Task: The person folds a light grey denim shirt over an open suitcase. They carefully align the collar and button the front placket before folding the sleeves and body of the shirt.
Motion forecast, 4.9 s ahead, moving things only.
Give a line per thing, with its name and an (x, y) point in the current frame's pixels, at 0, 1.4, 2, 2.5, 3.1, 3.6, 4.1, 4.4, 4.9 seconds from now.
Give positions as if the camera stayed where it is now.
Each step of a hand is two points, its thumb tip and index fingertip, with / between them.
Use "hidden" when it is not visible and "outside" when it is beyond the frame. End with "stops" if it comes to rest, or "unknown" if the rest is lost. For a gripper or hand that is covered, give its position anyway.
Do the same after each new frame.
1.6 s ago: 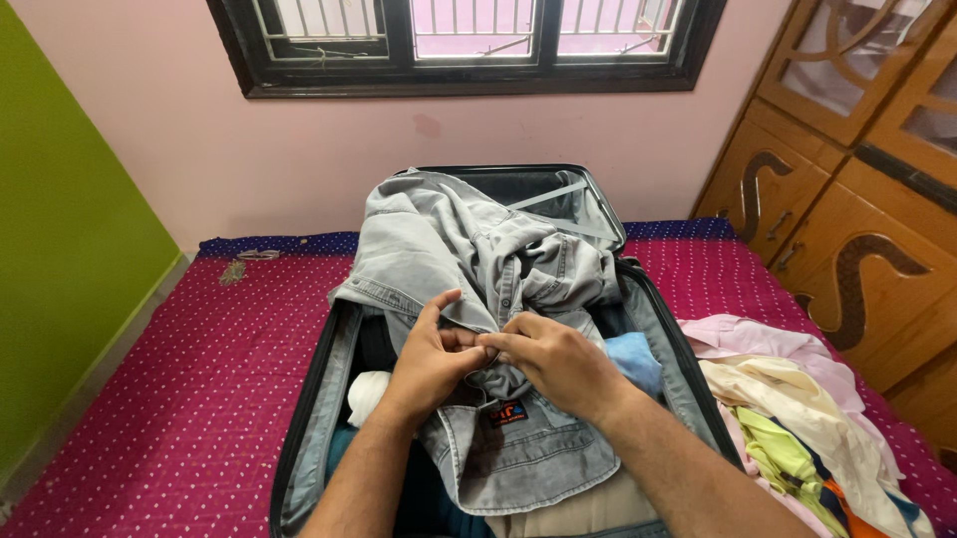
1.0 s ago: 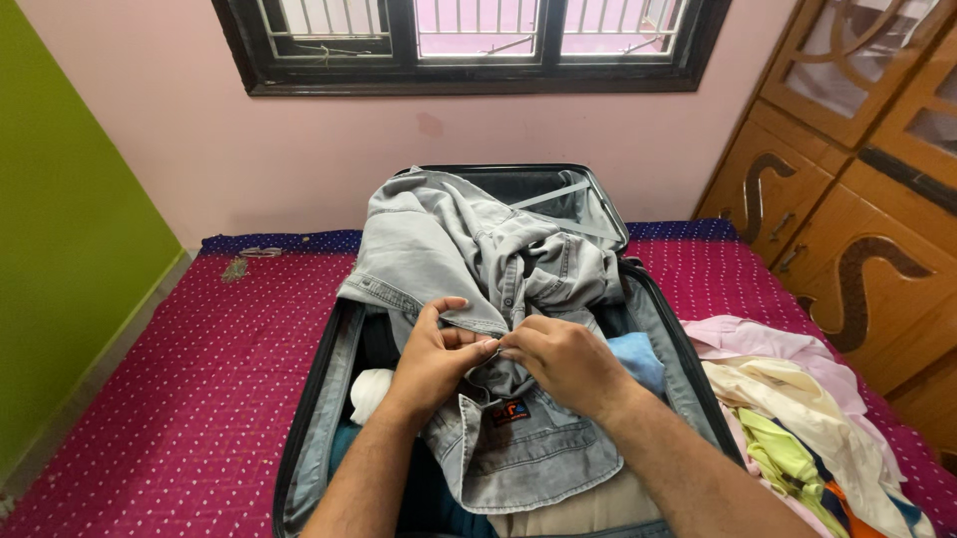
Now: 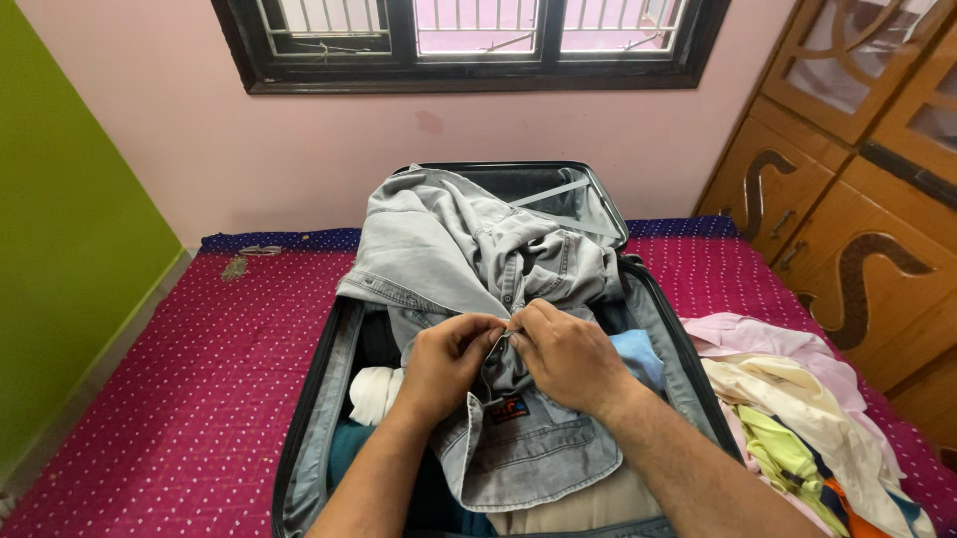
left hand: (498, 335)/(501, 328) (487, 327)/(484, 317) (506, 427)/(491, 384) (500, 459)/(497, 411) (499, 448)/(492, 439) (504, 466)/(491, 454) (489, 450)/(487, 452) (484, 447)/(486, 439) (499, 413)/(490, 396)
right hand: (514, 337)/(517, 329) (552, 389)/(564, 360) (577, 420)/(581, 376) (571, 428)/(584, 403) (558, 420)/(552, 413) (553, 456)/(520, 443) (542, 448)/(544, 443) (531, 446)/(524, 433) (516, 418)/(509, 403)

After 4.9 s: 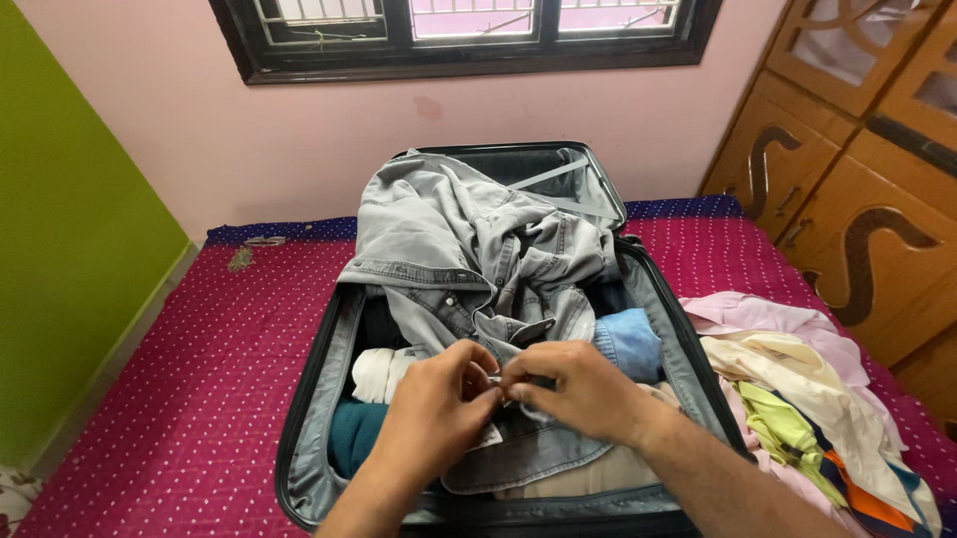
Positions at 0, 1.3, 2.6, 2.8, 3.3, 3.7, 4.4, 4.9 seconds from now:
left hand: (496, 393)/(487, 376) (488, 395)/(494, 375) (496, 399)/(502, 384) (497, 401)/(502, 385) (495, 404)/(495, 386) (494, 402)/(494, 389) (495, 399)/(498, 395) (494, 398)/(500, 402)

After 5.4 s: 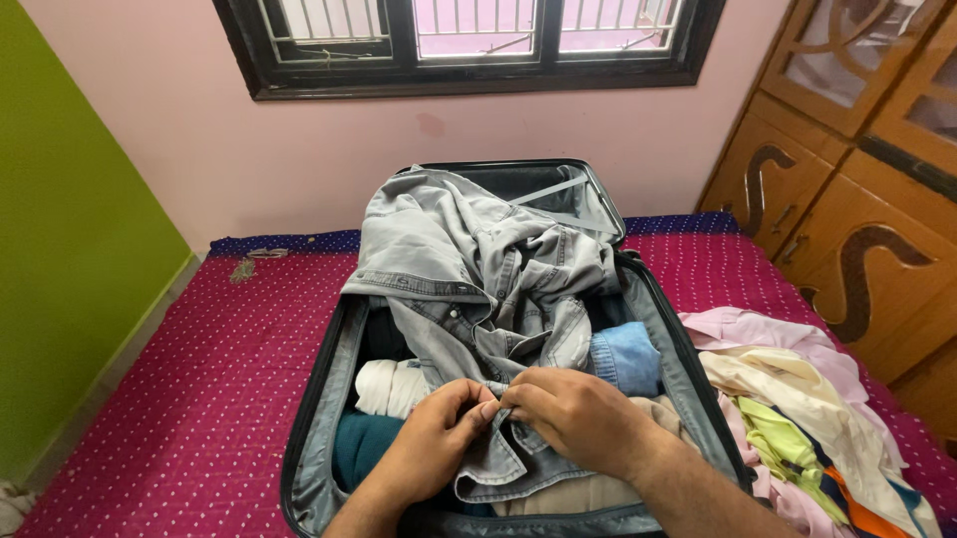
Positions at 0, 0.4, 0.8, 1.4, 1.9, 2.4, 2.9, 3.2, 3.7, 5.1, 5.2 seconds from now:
left hand: (493, 409)/(492, 415) (492, 405)/(495, 416) (493, 410)/(496, 408) (495, 412)/(503, 397) (493, 418)/(496, 402) (487, 419)/(495, 406) (505, 449)/(516, 446) (475, 383)/(480, 371) (502, 326)/(492, 308) (481, 312)/(473, 301) (481, 315)/(469, 299)
right hand: (516, 417)/(509, 402) (516, 417)/(508, 403) (523, 416)/(513, 398) (526, 408)/(514, 390) (521, 419)/(513, 402) (531, 398)/(512, 384) (546, 360)/(537, 349) (532, 370)/(531, 350) (538, 365)/(539, 354) (506, 319)/(495, 309) (511, 328)/(497, 316)

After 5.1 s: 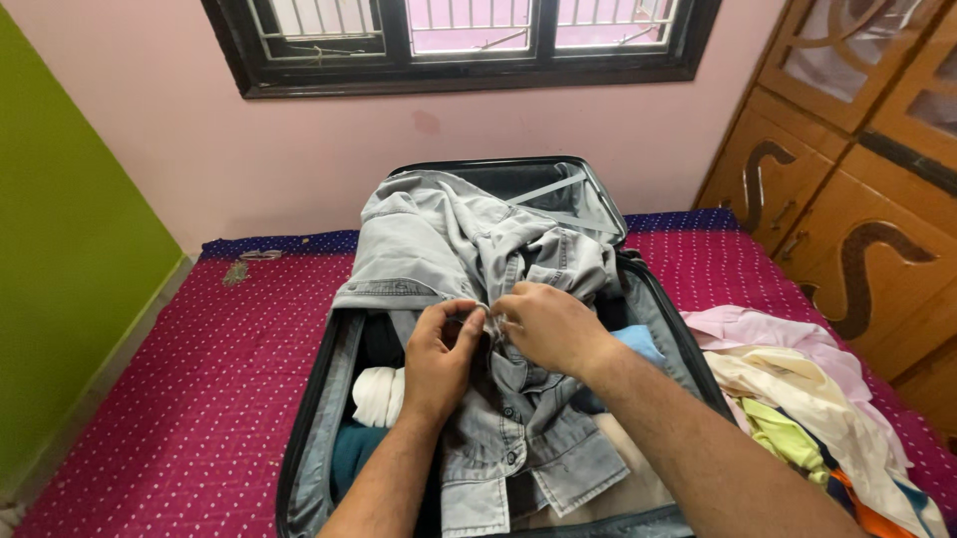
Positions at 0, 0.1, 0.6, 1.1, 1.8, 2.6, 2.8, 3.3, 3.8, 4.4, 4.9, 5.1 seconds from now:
left hand: (481, 317)/(472, 306) (482, 320)/(469, 304) (465, 325)/(459, 300) (481, 329)/(452, 274) (489, 342)/(461, 273) (474, 316)/(471, 298) (467, 310)/(470, 296) (469, 321)/(446, 273) (465, 305)/(460, 288) (483, 315)/(475, 286) (484, 319)/(479, 302) (485, 321)/(486, 300)
right hand: (507, 324)/(495, 314) (512, 333)/(497, 321) (513, 334)/(510, 325) (532, 338)/(525, 319) (523, 287)/(531, 277) (513, 316)/(519, 304) (513, 312)/(510, 300) (515, 309)/(506, 283) (513, 307)/(513, 296) (508, 319)/(503, 307) (505, 320)/(503, 310) (507, 327)/(498, 310)

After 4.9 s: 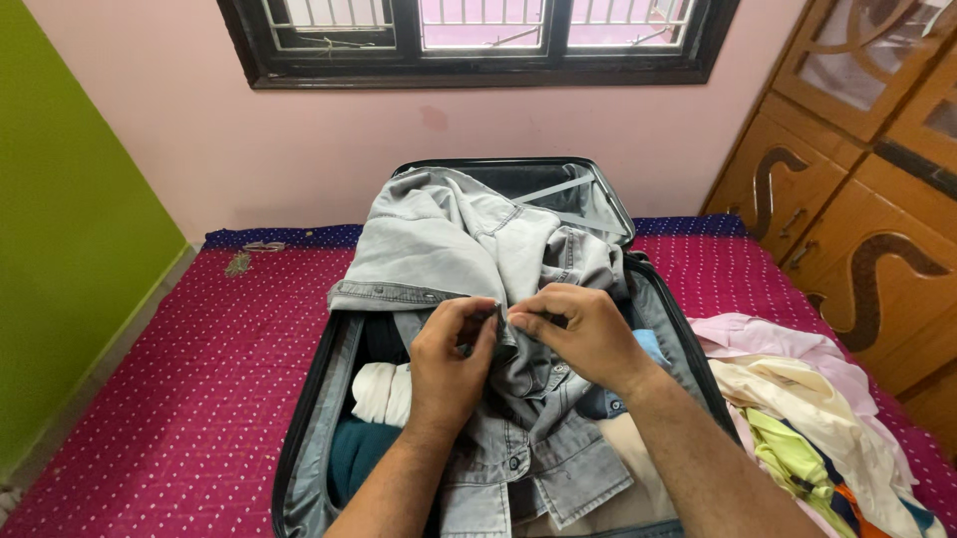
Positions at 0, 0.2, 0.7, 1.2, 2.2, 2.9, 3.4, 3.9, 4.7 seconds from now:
left hand: (493, 321)/(489, 303) (493, 323)/(496, 302) (508, 331)/(506, 317) (507, 334)/(502, 304) (493, 322)/(475, 276) (489, 327)/(455, 277) (493, 323)/(458, 278) (491, 323)/(466, 286) (497, 324)/(505, 315)
right hand: (514, 322)/(512, 312) (516, 330)/(508, 312) (518, 319)/(516, 309) (515, 323)/(508, 310) (515, 326)/(512, 312) (517, 332)/(475, 318) (512, 328)/(517, 320) stops

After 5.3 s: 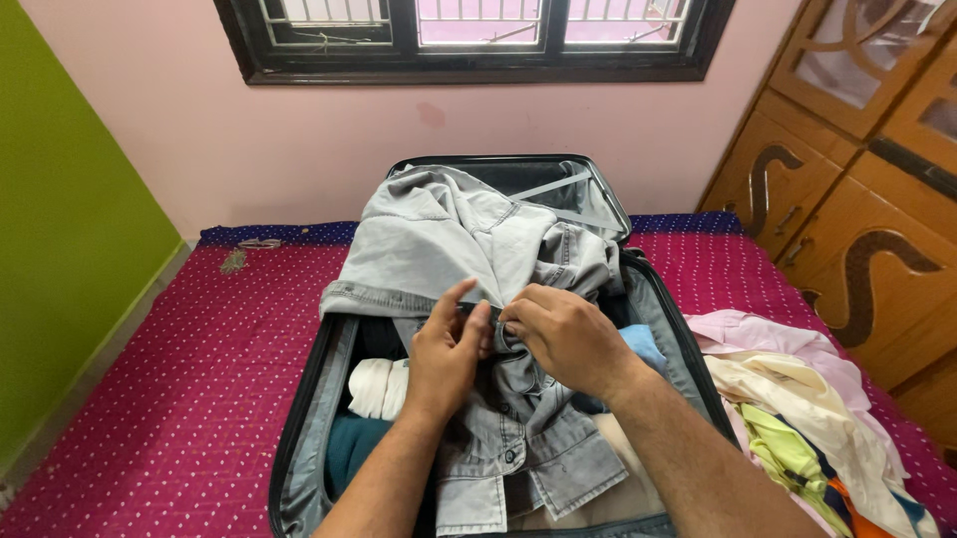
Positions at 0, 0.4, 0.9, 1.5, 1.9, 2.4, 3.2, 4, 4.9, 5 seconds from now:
left hand: (486, 312)/(483, 291) (460, 310)/(441, 294) (480, 324)/(453, 271) (488, 318)/(451, 265) (467, 301)/(442, 281) (479, 309)/(478, 290) (484, 318)/(490, 304) (509, 320)/(499, 314) (496, 327)/(501, 327) (496, 327)/(502, 330)
right hand: (508, 328)/(512, 321) (506, 354)/(492, 344) (545, 306)/(530, 295) (544, 296)/(530, 287) (513, 315)/(507, 292) (516, 308)/(507, 297) (521, 322)/(512, 308) (516, 318)/(515, 301) (508, 326)/(502, 313) (507, 325)/(507, 315)

